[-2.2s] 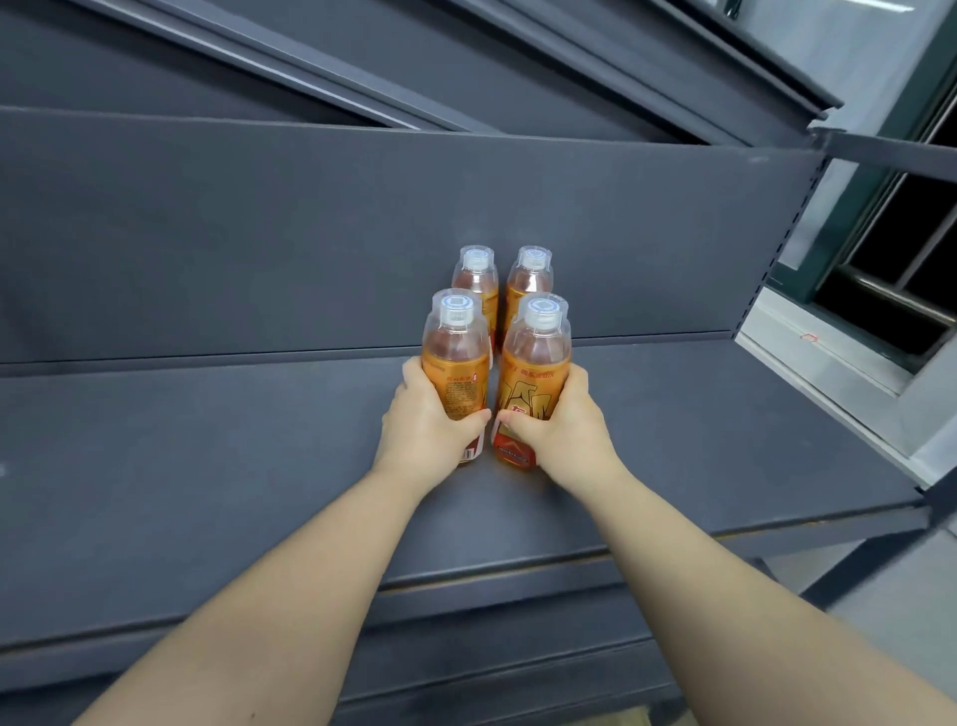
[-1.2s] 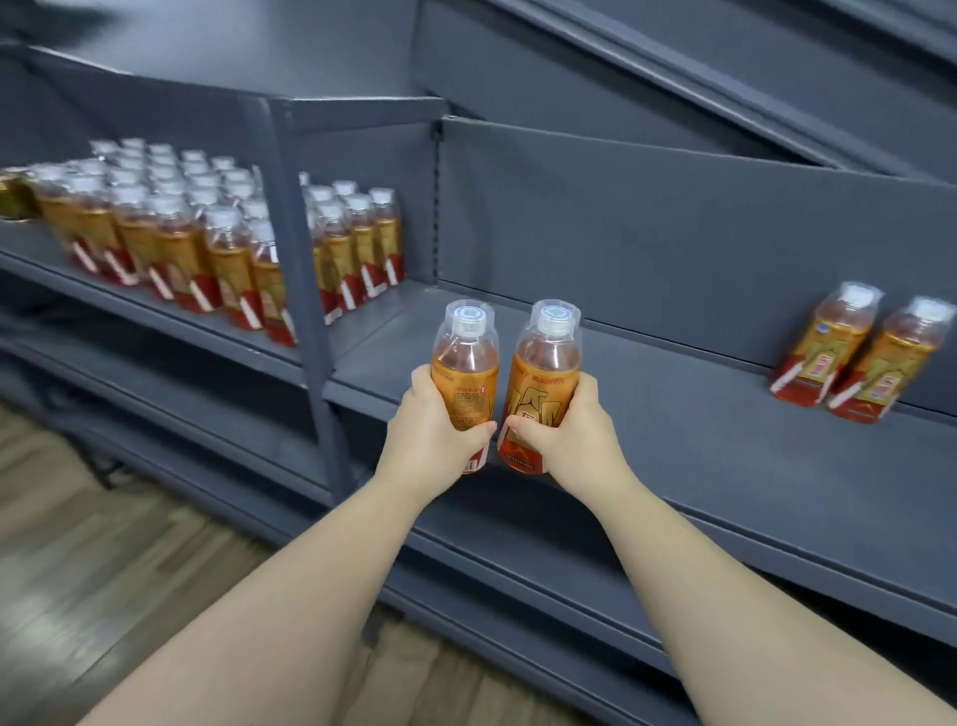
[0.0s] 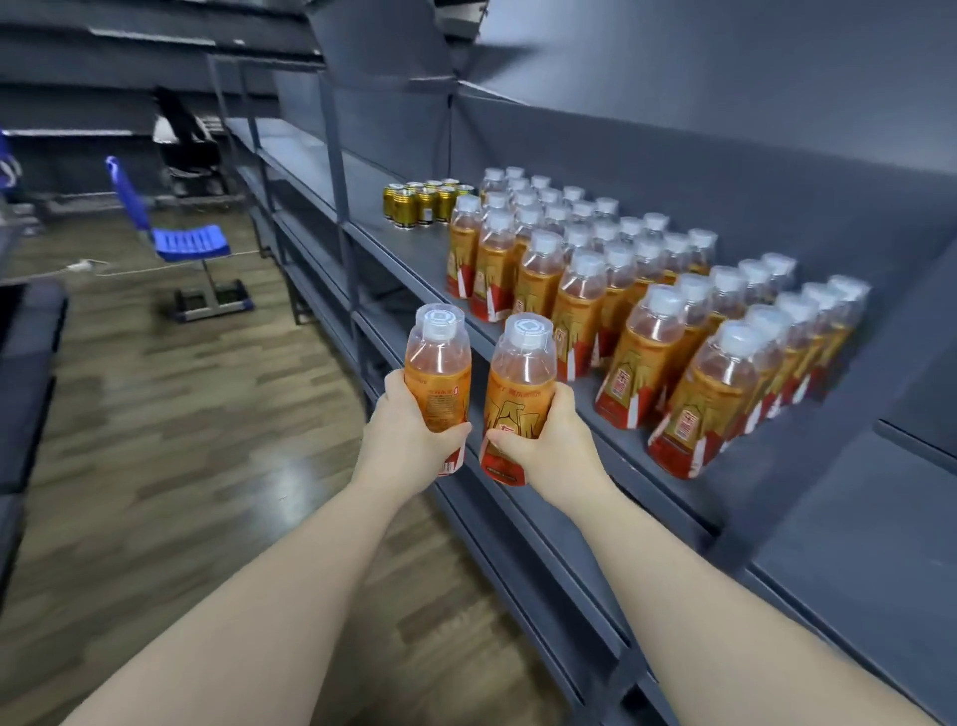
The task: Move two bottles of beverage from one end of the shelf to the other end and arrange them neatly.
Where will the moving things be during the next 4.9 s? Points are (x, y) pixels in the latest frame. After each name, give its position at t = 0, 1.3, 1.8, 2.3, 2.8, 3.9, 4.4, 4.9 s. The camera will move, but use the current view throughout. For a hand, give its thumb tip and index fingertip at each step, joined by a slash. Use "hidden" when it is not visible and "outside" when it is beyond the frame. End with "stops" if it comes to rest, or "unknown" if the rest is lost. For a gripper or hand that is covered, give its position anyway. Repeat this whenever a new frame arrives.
orange drink bottle with clear cap: (438, 386) (328, 248) (352, 215) (395, 197) (440, 203) (462, 215) (471, 214) (476, 215)
orange drink bottle with clear cap: (517, 397) (380, 249) (398, 221) (430, 210) (463, 215) (485, 228) (493, 227) (497, 227)
left hand: (470, 422)/(418, 378) (348, 266)/(320, 246) (369, 233)/(345, 214) (405, 212)/(388, 194) (442, 218)/(435, 201) (456, 235)/(457, 212) (465, 235)/(465, 213) (470, 235)/(471, 213)
right hand: (488, 429)/(531, 382) (362, 264)/(392, 243) (382, 231)/(409, 216) (413, 217)/(442, 207) (444, 220)/(473, 213) (461, 233)/(499, 234) (472, 233)/(507, 228) (476, 234)/(509, 230)

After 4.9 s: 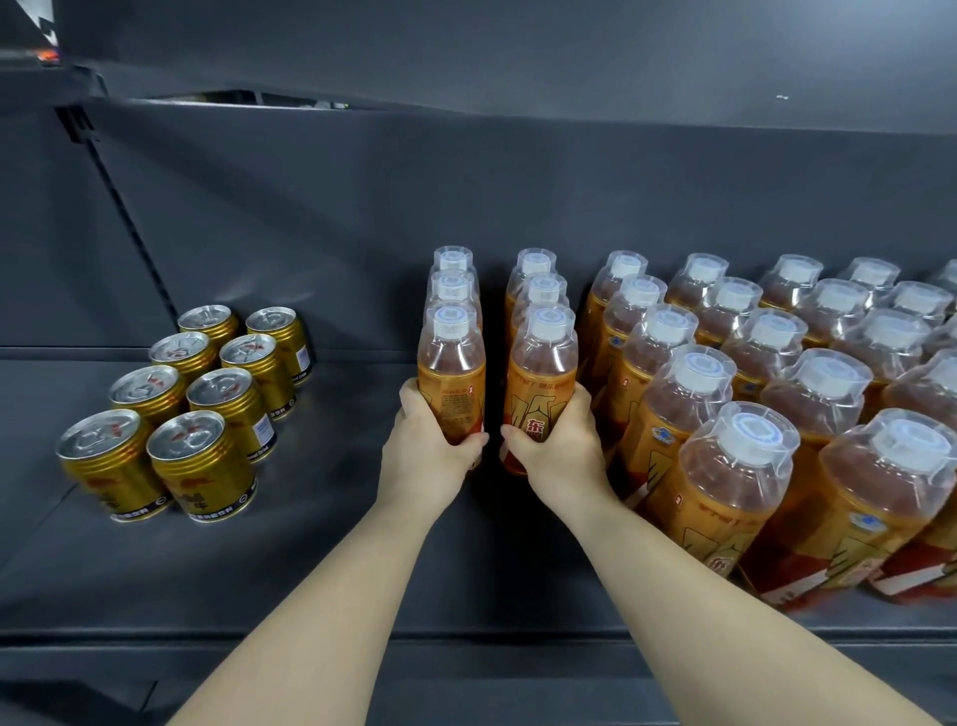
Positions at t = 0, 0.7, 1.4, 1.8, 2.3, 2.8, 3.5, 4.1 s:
left hand: (487, 430)/(424, 379) (473, 433)/(415, 389) (486, 431)/(422, 398) (493, 424)/(426, 404) (482, 424)/(421, 393) (482, 426)/(425, 402) (487, 431)/(425, 408) (461, 488)/(393, 446)
right hand: (505, 422)/(561, 377) (505, 423)/(563, 378) (505, 425)/(561, 380) (504, 426)/(560, 379) (505, 424)/(562, 382) (510, 425)/(564, 381) (509, 429)/(558, 386) (502, 487)/(542, 434)

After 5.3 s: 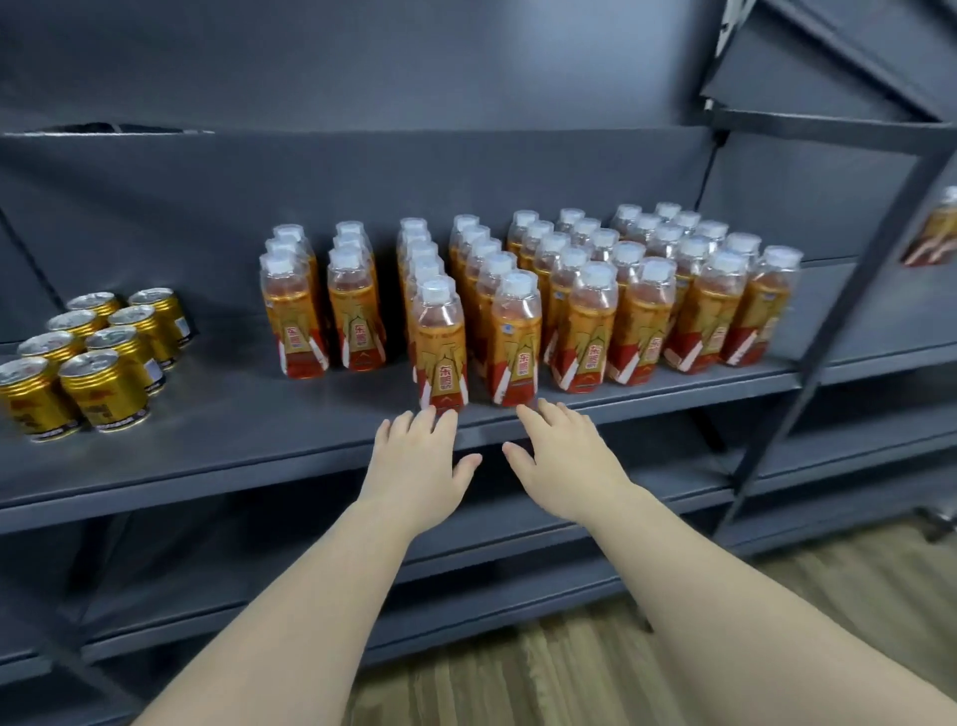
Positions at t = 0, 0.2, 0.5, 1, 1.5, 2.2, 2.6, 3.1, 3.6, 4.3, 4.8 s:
left hand: (478, 450)/(451, 407) (559, 458)/(536, 419) (733, 477)/(705, 433) outside outside outside outside outside outside/(952, 249) (945, 246)/(910, 233) (941, 242)/(905, 230)
right hand: (507, 440)/(520, 401) (596, 454)/(612, 417) (774, 482)/(788, 464) outside outside outside outside outside outside (950, 242)/outside (935, 240)/(947, 226)

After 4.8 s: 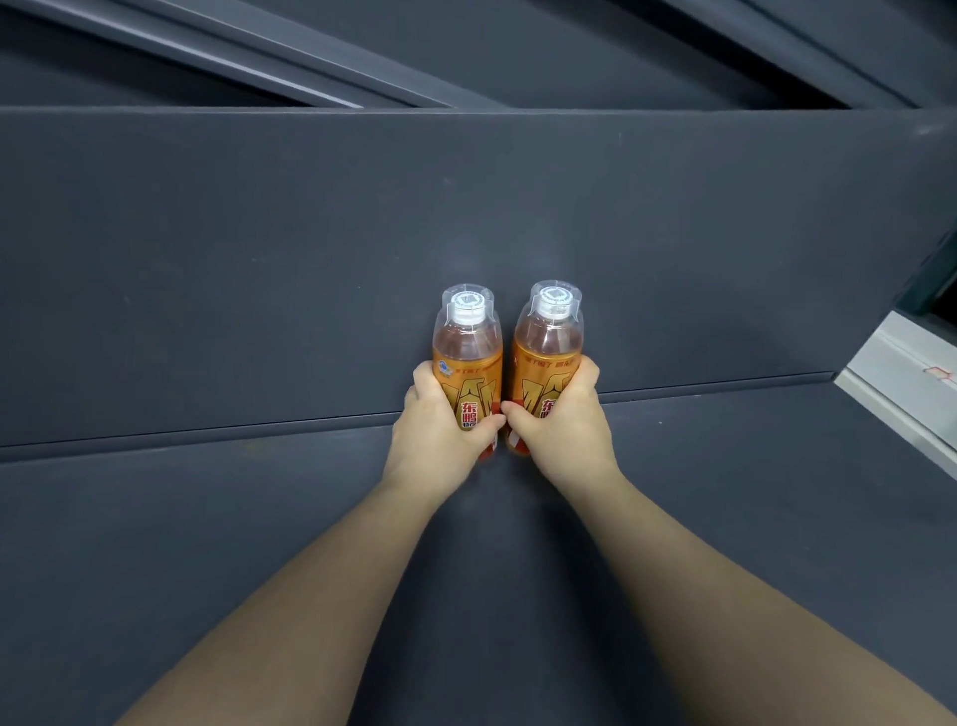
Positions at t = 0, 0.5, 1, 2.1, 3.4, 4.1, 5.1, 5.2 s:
orange drink bottle with clear cap: (468, 368) (462, 382) (386, 431) outside hidden hidden hidden hidden
orange drink bottle with clear cap: (546, 364) (543, 378) (476, 418) outside hidden hidden hidden hidden
left hand: (504, 414)/(443, 370) (498, 427)/(438, 382) (427, 481)/(362, 429) outside unknown
right hand: (504, 403)/(560, 363) (505, 416)/(558, 374) (436, 460)/(500, 406) outside unknown

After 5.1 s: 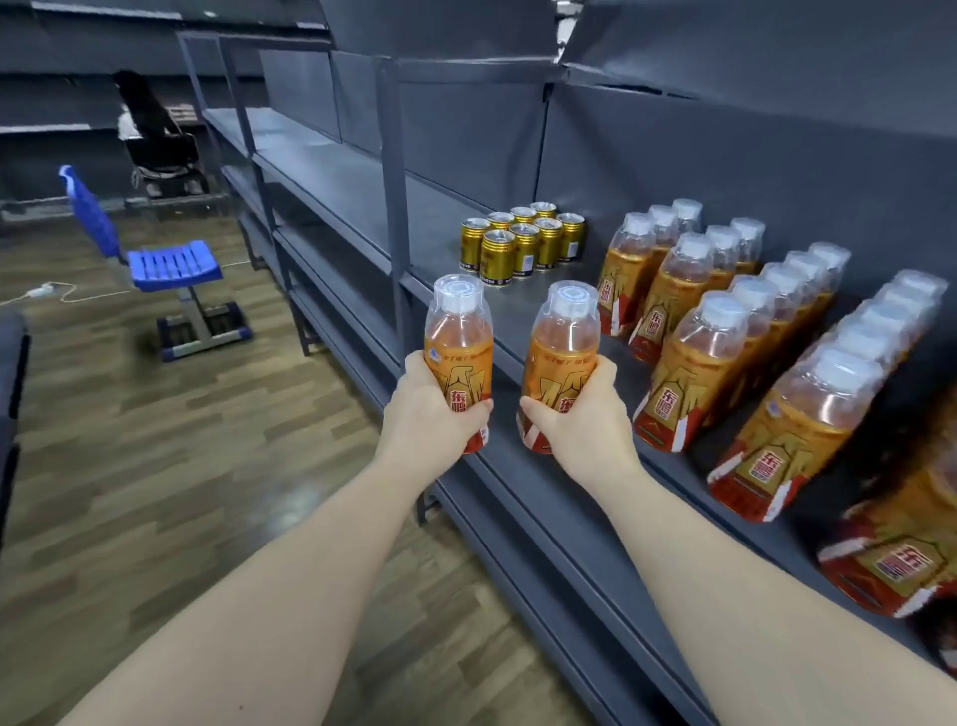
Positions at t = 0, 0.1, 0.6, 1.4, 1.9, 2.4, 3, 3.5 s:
orange drink bottle with clear cap: (458, 361) (463, 342) (511, 278) (585, 292) (601, 289) stops
orange drink bottle with clear cap: (561, 365) (561, 350) (585, 297) (640, 322) (652, 315) stops
left hand: (490, 400)/(445, 367) (494, 379)/(449, 346) (533, 308)/(498, 274) (588, 319)/(576, 282) (599, 318)/(592, 278) stops
right hand: (525, 393)/(579, 357) (528, 375)/(580, 342) (555, 317)/(604, 292) (602, 327)/(666, 328) (610, 322)/(673, 320) (613, 323)/(676, 322) stops

